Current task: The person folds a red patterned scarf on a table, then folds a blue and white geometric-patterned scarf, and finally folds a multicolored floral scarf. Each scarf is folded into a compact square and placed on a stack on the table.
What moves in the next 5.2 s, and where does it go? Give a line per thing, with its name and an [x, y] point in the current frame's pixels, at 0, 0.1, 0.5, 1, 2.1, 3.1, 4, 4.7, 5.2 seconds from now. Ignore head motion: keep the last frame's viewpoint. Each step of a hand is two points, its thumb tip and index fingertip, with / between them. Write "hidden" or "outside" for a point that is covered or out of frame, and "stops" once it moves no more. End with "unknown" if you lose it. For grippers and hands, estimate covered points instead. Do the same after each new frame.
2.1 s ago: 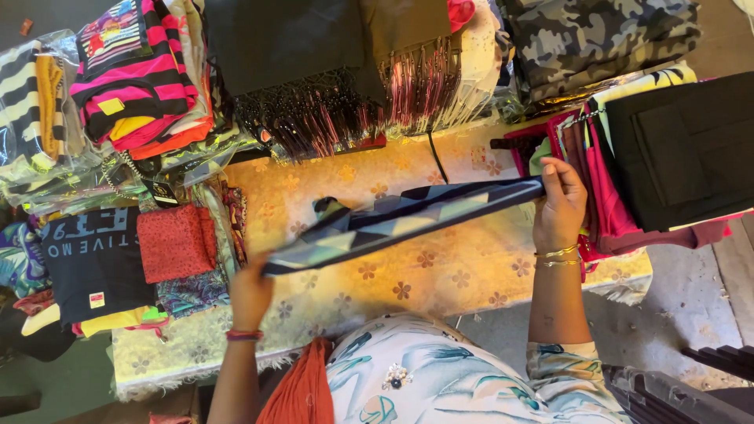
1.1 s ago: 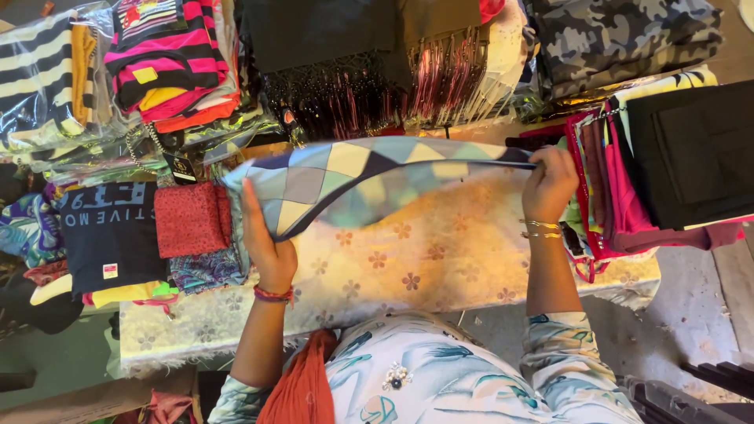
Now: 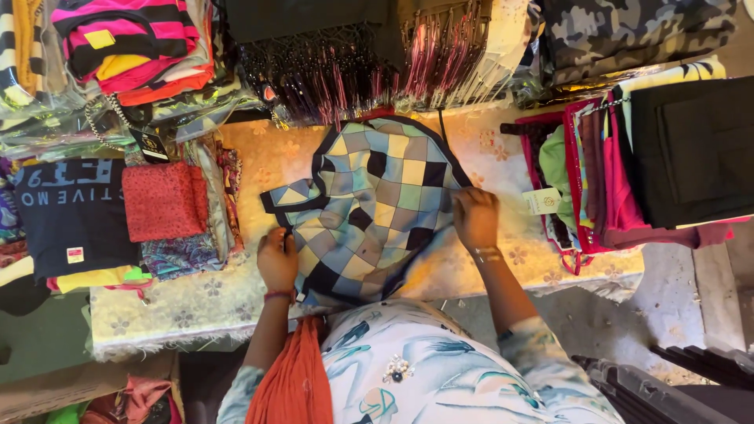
blue and white geometric scarf: [368, 210] [366, 205] [364, 199] [363, 193] [360, 161] [372, 199] [334, 179] [380, 186] [367, 187]
left hand: [289, 238]/[284, 232] [287, 234]/[278, 227] [293, 243]/[281, 241] [260, 225]/[258, 215] [202, 157]/[205, 154] [272, 260]/[262, 252] [386, 193]/[393, 181] [389, 205]/[397, 196] [320, 176]/[323, 167]
right hand: [459, 203]/[457, 194] [454, 187]/[452, 182] [444, 165]/[450, 157] [468, 147]/[472, 143] [508, 104]/[511, 93] [480, 216]/[499, 197] [366, 222]/[395, 172] [379, 209]/[394, 178] [437, 183]/[430, 171]

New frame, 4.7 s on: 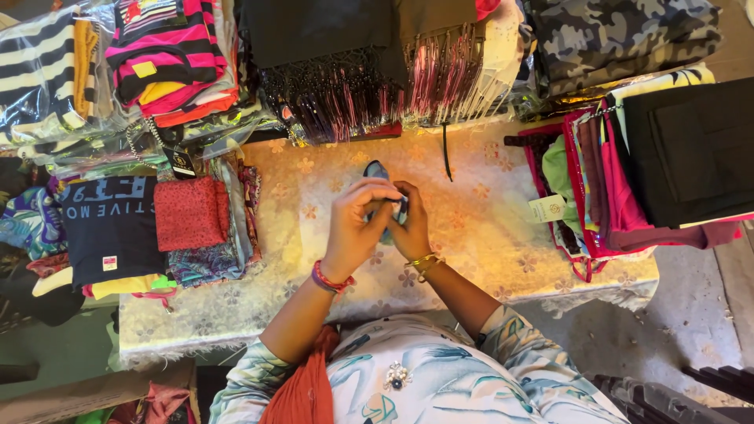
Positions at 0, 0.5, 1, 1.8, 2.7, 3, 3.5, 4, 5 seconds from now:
blue and white geometric scarf: [383, 188] [371, 191] [392, 163] [379, 205] [378, 192] [380, 188] [381, 218] [351, 249] [177, 206]
left hand: [389, 204]/[397, 195] [326, 178]/[328, 170] [321, 203]/[328, 196] [327, 231]/[330, 229] [375, 239]/[380, 211] [366, 227]/[383, 210] [364, 227]/[362, 208] [338, 262]/[331, 219] [168, 231]/[148, 193]
right hand: [382, 213]/[397, 183] [440, 189]/[433, 178] [459, 190]/[439, 172] [436, 218]/[428, 209] [429, 215]/[426, 204] [428, 195]/[425, 189] [386, 242]/[385, 221] [371, 255]/[367, 242] [230, 200]/[222, 170]

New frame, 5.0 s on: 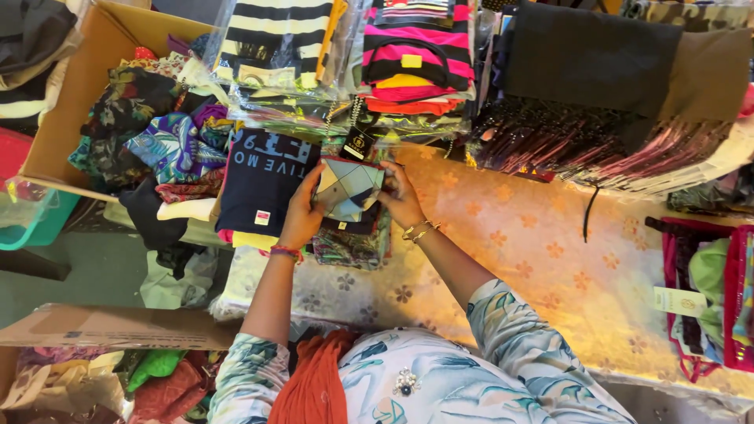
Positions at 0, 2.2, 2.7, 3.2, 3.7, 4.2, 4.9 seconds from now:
purple and green floral scarf: [177, 147] hidden hidden hidden [666, 332] [670, 333] outside
right hand: [375, 196]/[380, 164] [449, 298]/[455, 281] [453, 315]/[456, 295] [478, 326]/[478, 309] [509, 338]/[513, 308] [621, 337]/[630, 318] outside

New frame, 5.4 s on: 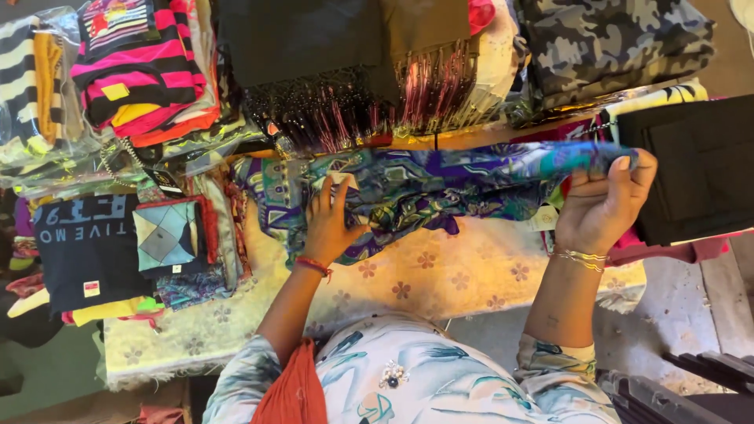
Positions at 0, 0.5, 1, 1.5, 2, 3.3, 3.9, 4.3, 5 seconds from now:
purple and green floral scarf: [395, 194] [371, 193] [338, 208] [362, 206] [344, 200] [349, 195] [337, 206] [319, 227] [285, 233]
left hand: [366, 228]/[347, 178] [331, 252]/[334, 244] [160, 250]/[183, 248] [185, 275]/[191, 267] [194, 177]/[121, 153] [143, 250]/[142, 246] [212, 271]/[199, 257] [379, 314]/[372, 262] [266, 316]/[265, 304]
right hand: [625, 161]/[627, 160] [433, 221]/[443, 183] [512, 172]/[509, 161] [546, 205]/[541, 194] [518, 156]/[530, 132] [476, 191]/[476, 187] [463, 239]/[461, 238] [390, 281]/[389, 275] [402, 270]/[391, 259]

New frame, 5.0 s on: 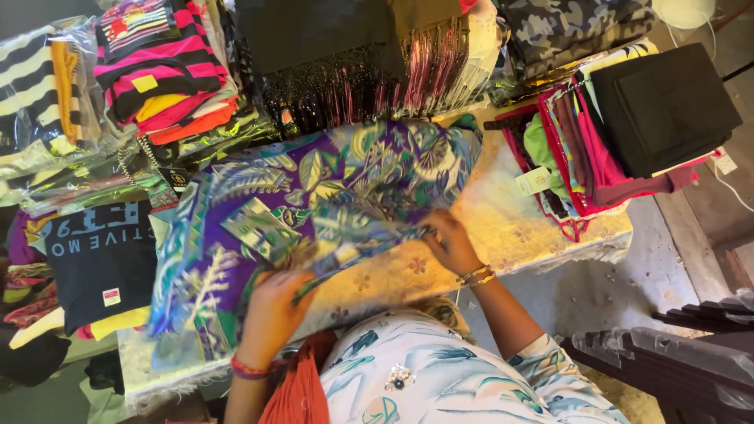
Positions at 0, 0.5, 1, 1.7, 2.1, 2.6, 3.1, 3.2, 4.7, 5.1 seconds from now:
purple and green floral scarf: [318, 212] [364, 193] [359, 186] [365, 182] [340, 198] [337, 196] [326, 190] [328, 200] [215, 272] [285, 266]
left hand: [312, 291]/[310, 279] [317, 267]/[325, 258] [370, 245]/[366, 209] [315, 251]/[319, 236] [240, 277]/[236, 268] [264, 291]/[268, 277] [117, 280]/[132, 278] [154, 269]/[168, 273] unknown
right hand: [428, 241]/[419, 231] [515, 171]/[516, 165] [451, 216]/[446, 215] [456, 202]/[456, 197] [442, 228]/[443, 206] [478, 199]/[477, 185] [491, 188]/[489, 177] [476, 194]/[477, 179] [418, 254]/[404, 245] [536, 269]/[519, 249]

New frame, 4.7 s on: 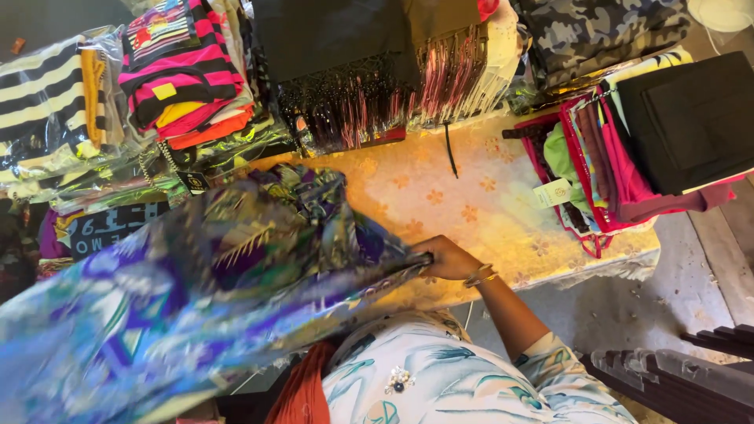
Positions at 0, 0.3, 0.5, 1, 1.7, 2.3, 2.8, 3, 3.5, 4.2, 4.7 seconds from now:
purple and green floral scarf: [224, 289] [285, 296] [298, 281] [388, 232] [380, 214] [308, 225] [315, 229] [317, 226] stops
right hand: [424, 275]/[411, 265] [543, 302]/[525, 279] [588, 311]/[573, 298] [586, 229]/[575, 227] [499, 237]/[506, 227] [403, 261]/[403, 254] [395, 270]/[389, 258] [391, 277]/[386, 261] [401, 253]/[403, 251] [416, 236]/[395, 234] [405, 269]/[403, 262]

